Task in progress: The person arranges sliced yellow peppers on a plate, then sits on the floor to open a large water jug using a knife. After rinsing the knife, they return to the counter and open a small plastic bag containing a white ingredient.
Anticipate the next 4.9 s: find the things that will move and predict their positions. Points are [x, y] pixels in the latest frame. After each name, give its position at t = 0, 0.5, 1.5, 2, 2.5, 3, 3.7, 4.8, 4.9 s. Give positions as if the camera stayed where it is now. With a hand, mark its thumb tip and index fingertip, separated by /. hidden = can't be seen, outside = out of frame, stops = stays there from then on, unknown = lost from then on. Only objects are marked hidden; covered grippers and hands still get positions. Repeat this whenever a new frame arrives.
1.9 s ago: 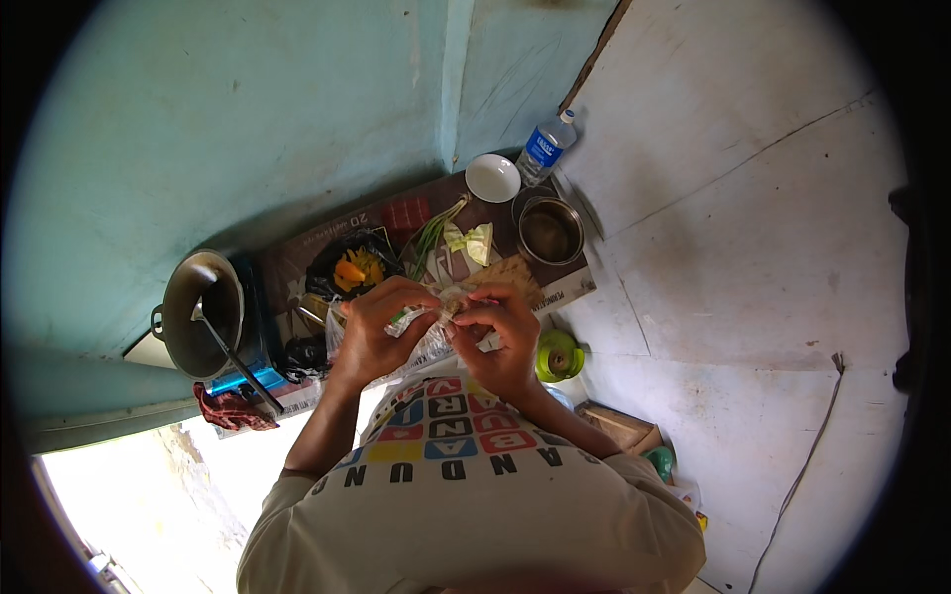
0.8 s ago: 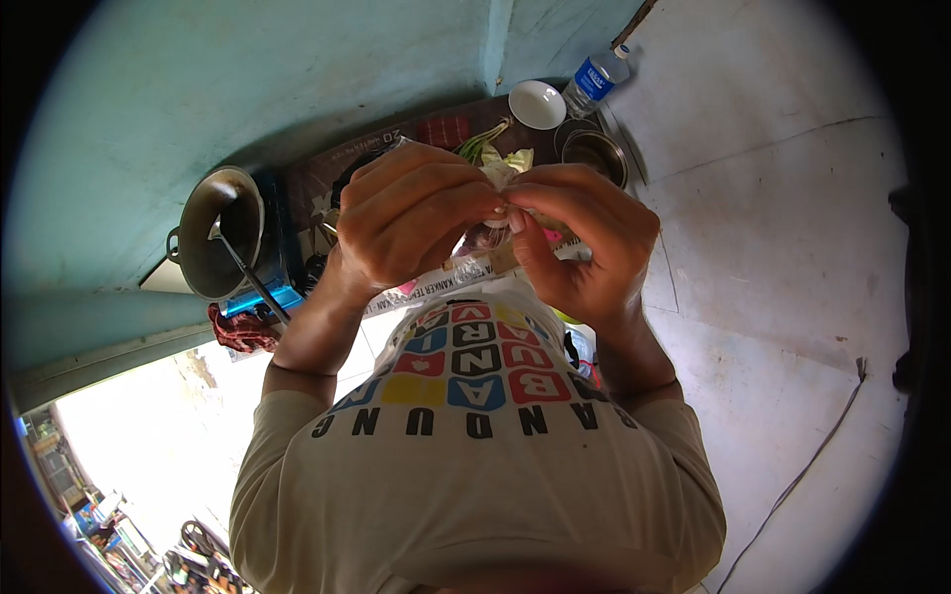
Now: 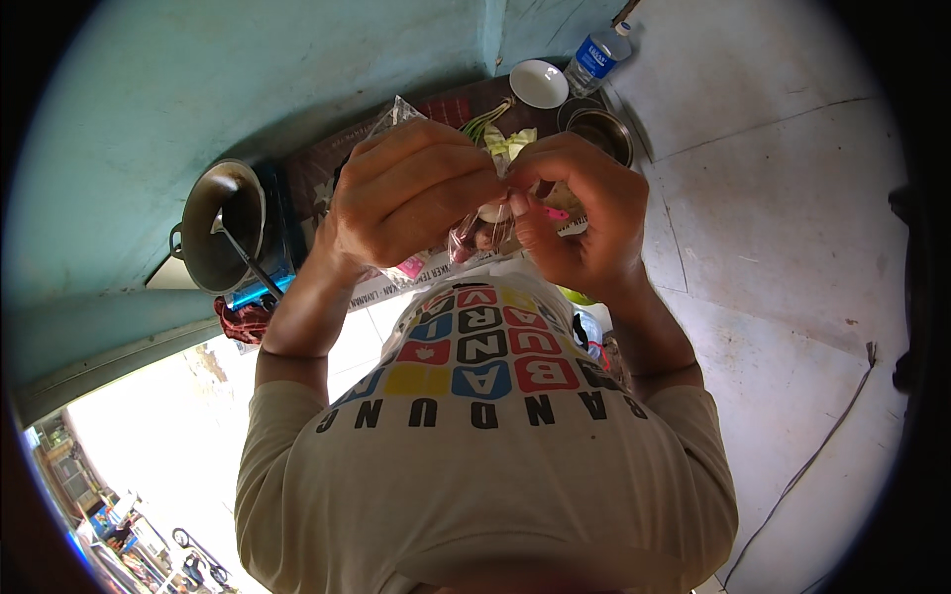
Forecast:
small clear knotted plastic bag of garlic and shallots: [487, 226] [503, 248] [479, 289] [520, 274] [495, 267] [485, 279] [481, 233] [487, 227] [487, 226]
left hand: [487, 206]/[492, 177] [488, 223]/[505, 188] [498, 203]/[435, 182] [493, 214]/[459, 202] [489, 212]/[454, 198] [493, 215]/[469, 227] [490, 228]/[487, 206] [478, 205]/[486, 181] [479, 204]/[488, 181]
right hand: [519, 202]/[522, 180] [511, 211]/[500, 195] [508, 196]/[515, 174] [510, 195]/[524, 172] [515, 206]/[527, 184] [503, 210]/[511, 194] [489, 221]/[506, 204] [510, 210]/[516, 195] [513, 211]/[518, 196]

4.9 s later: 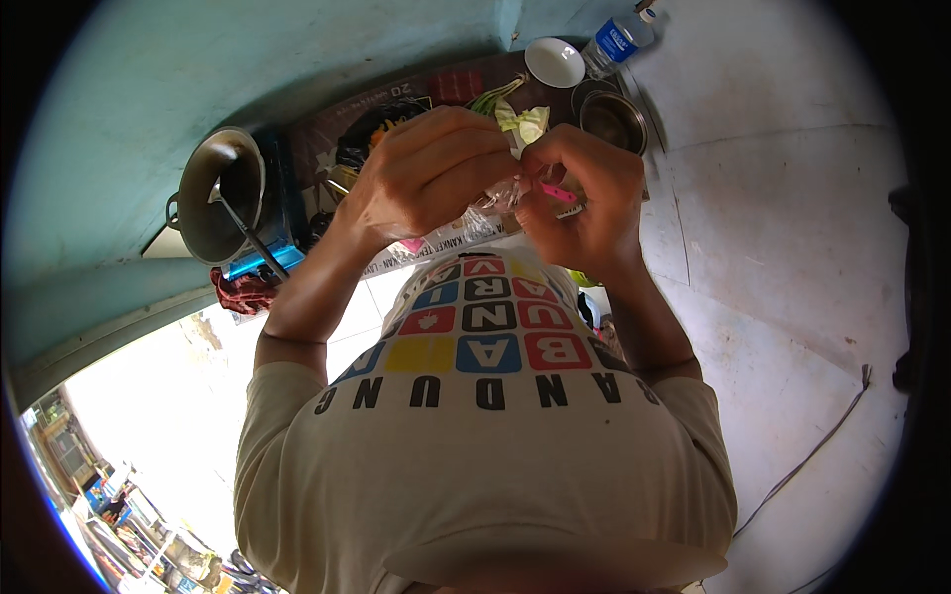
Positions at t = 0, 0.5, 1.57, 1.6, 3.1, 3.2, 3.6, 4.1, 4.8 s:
small clear knotted plastic bag of garlic and shallots: [499, 200] [523, 174] [510, 225] [508, 224] [525, 228] stops
left hand: [492, 177]/[503, 155] [514, 175]/[526, 162] [514, 208]/[517, 207] [514, 208]/[517, 207] [521, 213]/[522, 198] [522, 213]/[523, 198] [524, 206]/[523, 193] [521, 211]/[532, 196] [529, 209]/[532, 195]
right hand: [527, 187]/[534, 173] [532, 174]/[551, 145] [519, 211]/[512, 181] [519, 212]/[511, 181] [524, 213]/[518, 178] [524, 212]/[518, 177] [517, 208]/[521, 177] [522, 211]/[518, 172] [523, 212]/[516, 171]

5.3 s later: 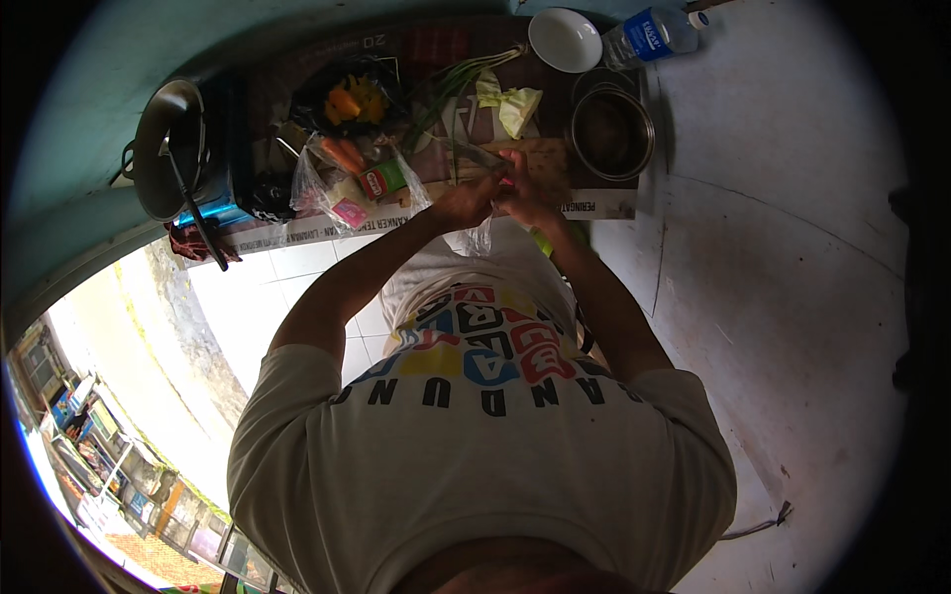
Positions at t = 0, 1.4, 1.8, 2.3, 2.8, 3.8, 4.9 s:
small clear knotted plastic bag of garlic and shallots: [477, 227] [469, 185] [431, 241] [381, 240] [347, 249] [341, 281] [327, 277]
left hand: [489, 206]/[500, 179] [450, 175]/[449, 175] [424, 217]/[406, 227] [375, 277]/[357, 280] [344, 289]/[318, 298] [337, 275]/[311, 290] [319, 254]/[291, 265]
right hand: [490, 202]/[499, 155] [491, 198]/[494, 100] [437, 217]/[395, 96] [394, 267]/[322, 168] [364, 277]/[307, 156] [359, 274]/[278, 170] [332, 262]/[289, 137]

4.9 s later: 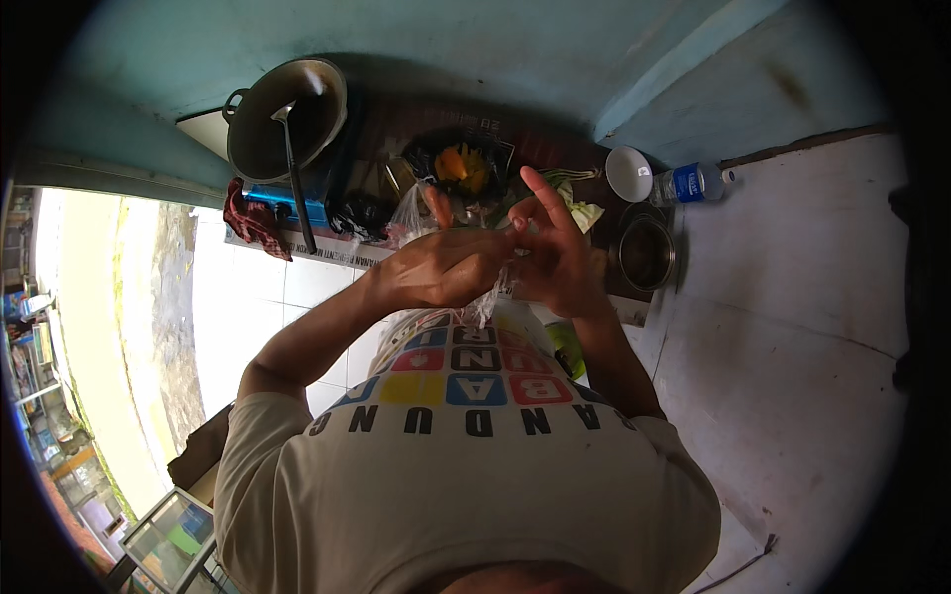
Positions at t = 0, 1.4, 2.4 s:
left hand: [489, 262]/[489, 256] [497, 266]/[488, 265] [467, 243]/[473, 230]
right hand: [506, 269]/[524, 170] [508, 274]/[494, 177] [478, 249]/[471, 165]

